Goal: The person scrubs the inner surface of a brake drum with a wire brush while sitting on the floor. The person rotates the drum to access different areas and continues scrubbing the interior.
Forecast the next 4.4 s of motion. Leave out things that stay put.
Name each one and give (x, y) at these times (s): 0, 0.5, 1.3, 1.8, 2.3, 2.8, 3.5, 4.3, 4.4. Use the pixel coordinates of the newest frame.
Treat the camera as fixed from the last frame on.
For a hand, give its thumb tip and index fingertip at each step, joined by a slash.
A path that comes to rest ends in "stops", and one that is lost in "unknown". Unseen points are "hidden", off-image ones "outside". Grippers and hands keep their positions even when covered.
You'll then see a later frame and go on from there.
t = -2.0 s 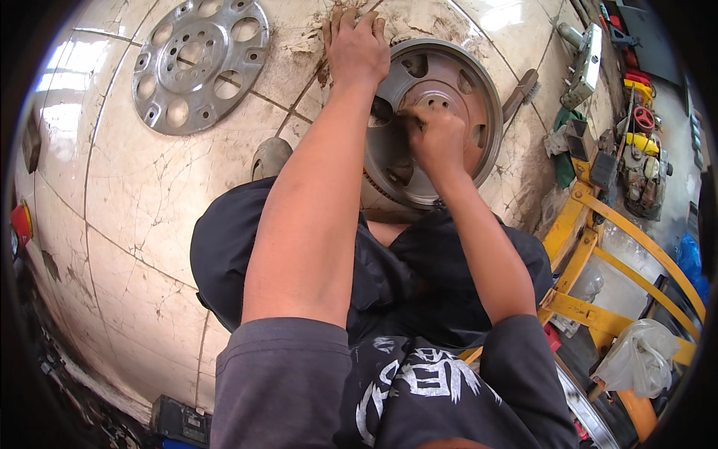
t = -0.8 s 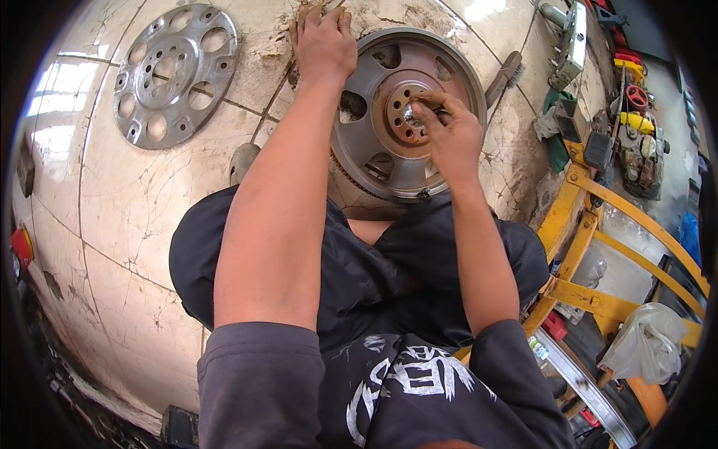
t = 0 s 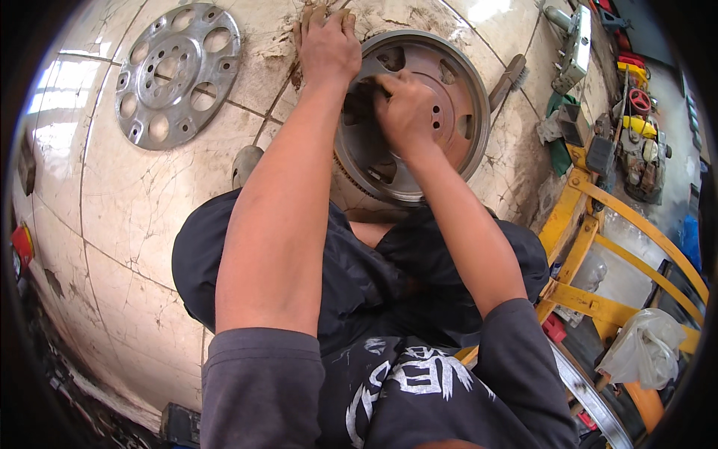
small piece of brown sandpaper: (371, 81) (370, 74) (444, 96) (471, 66) (431, 55) (384, 80) (392, 76) (386, 78) (419, 71)
left hand: (350, 17)/(342, 8) (348, 17)/(340, 8) (343, 16)/(337, 8) (450, 28)/(438, 12) (427, 55)/(414, 52) (366, 43)/(356, 43) (358, 40)/(349, 44) stops
right hand: (383, 81)/(381, 70) (379, 74)/(377, 64) (444, 103)/(444, 91) (471, 74)/(460, 63) (435, 67)/(425, 60) (395, 85)/(396, 75) (404, 76)/(405, 70) (398, 81)/(400, 75) (409, 76)/(411, 70)

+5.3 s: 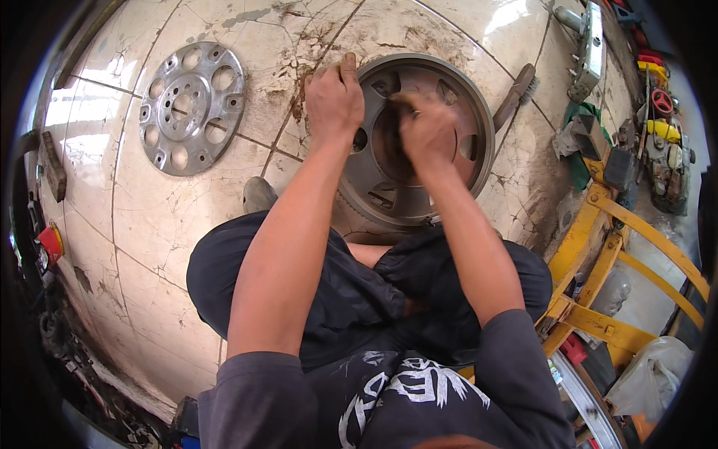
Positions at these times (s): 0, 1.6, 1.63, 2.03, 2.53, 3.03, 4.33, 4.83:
small piece of brown sandpaper: (395, 101) (396, 100) (397, 99) (423, 87) (406, 93) (417, 91) (430, 97) (415, 82)
right hand: (407, 103)/(406, 94) (407, 100)/(407, 92) (409, 97)/(410, 89) (421, 91)/(420, 85) (414, 96)/(416, 87) (427, 93)/(428, 86) (429, 95)/(432, 87) (422, 87)/(420, 78)

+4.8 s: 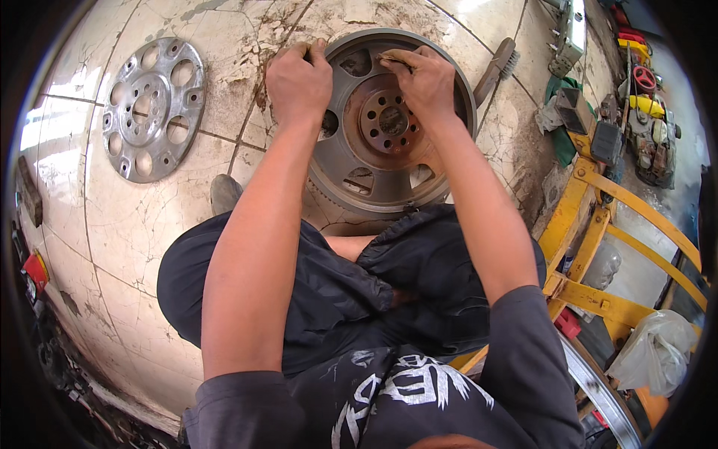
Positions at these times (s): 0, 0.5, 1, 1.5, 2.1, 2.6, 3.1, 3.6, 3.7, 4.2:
small piece of brown sandpaper: (386, 59) (415, 75) (383, 65) (403, 66) (404, 51) (390, 44) (381, 59) (379, 60) (379, 56) (381, 73)
right hand: (393, 63)/(390, 55) (415, 76)/(416, 67) (395, 71)/(394, 61) (402, 68)/(402, 58) (398, 58)/(402, 50) (386, 50)/(389, 42) (383, 56)/(384, 50) (382, 60)/(385, 55) (379, 55)/(380, 50) (383, 69)/(384, 61)

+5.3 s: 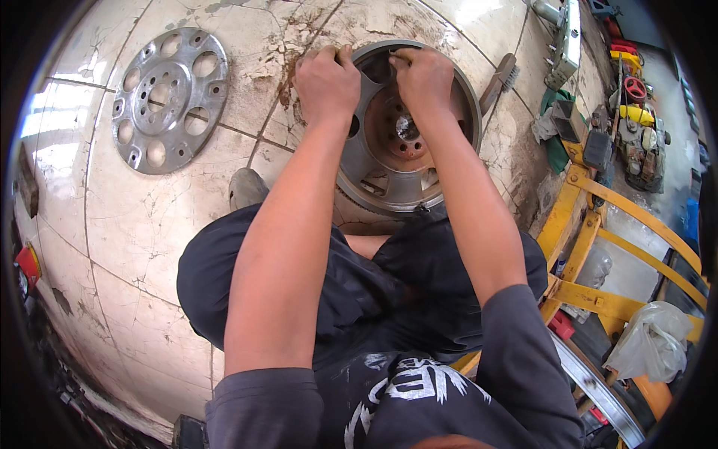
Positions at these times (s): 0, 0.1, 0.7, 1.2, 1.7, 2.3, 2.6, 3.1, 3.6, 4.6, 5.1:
small piece of brown sandpaper: (395, 56) (387, 70) (391, 58) (387, 60) (398, 59) (398, 59) (414, 61) (387, 56) (429, 71) (402, 69) hidden
left hand: (342, 46)/(332, 53) (341, 46)/(329, 54) (342, 49)/(331, 53) (342, 45)/(330, 53) (343, 49)/(333, 55) (341, 51)/(330, 56) (342, 50)/(333, 55) (340, 52)/(331, 57) (340, 48)/(330, 52) (400, 73)/(395, 58) (393, 96)/(385, 63)
right hand: (389, 62)/(394, 57) (390, 66)/(396, 61) (394, 57)/(402, 52) (388, 62)/(394, 57) (393, 57)/(397, 51) (402, 57)/(404, 56) (412, 59)/(412, 61) (388, 56)/(394, 54) (422, 63)/(425, 62) (408, 81)/(411, 74) (475, 68)/(480, 65)

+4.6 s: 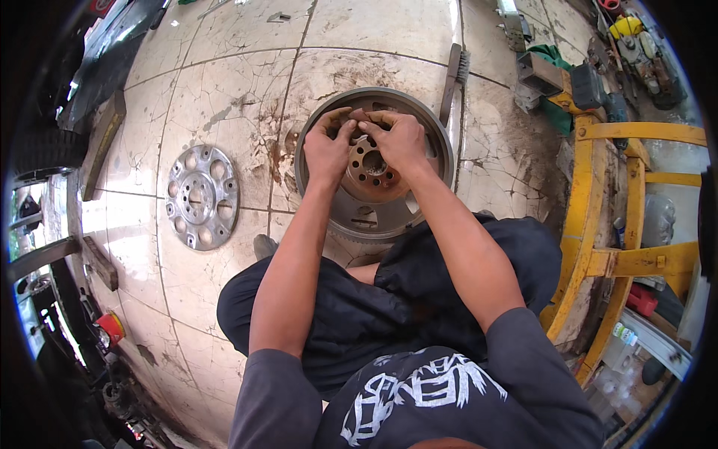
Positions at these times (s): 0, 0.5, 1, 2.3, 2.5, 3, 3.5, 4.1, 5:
left hand: (357, 121)/(351, 110) (368, 140)/(352, 115) (380, 142)/(356, 109) (390, 145)/(363, 105) (391, 154)/(365, 113) (390, 148)/(360, 104) (387, 147)/(354, 106) (392, 148)/(359, 106) (395, 146)/(369, 105)
right hand: (365, 124)/(370, 116) (420, 82)/(428, 75) (404, 108)/(407, 95) stops

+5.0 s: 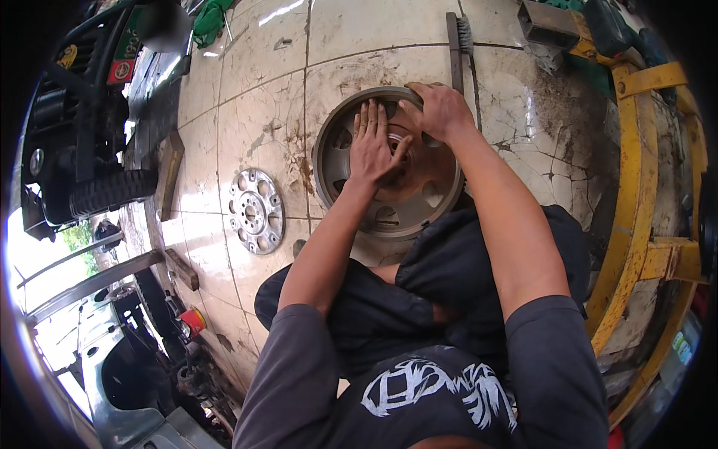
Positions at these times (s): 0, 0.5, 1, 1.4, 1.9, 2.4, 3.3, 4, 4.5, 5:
left hand: (414, 141)/(380, 106) (396, 144)/(361, 114) (394, 151)/(356, 118) (405, 146)/(370, 113) (409, 139)/(374, 104) (406, 147)/(377, 108) (402, 146)/(383, 108) (390, 139)/(363, 109) (395, 135)/(369, 108) (387, 138)/(356, 115)

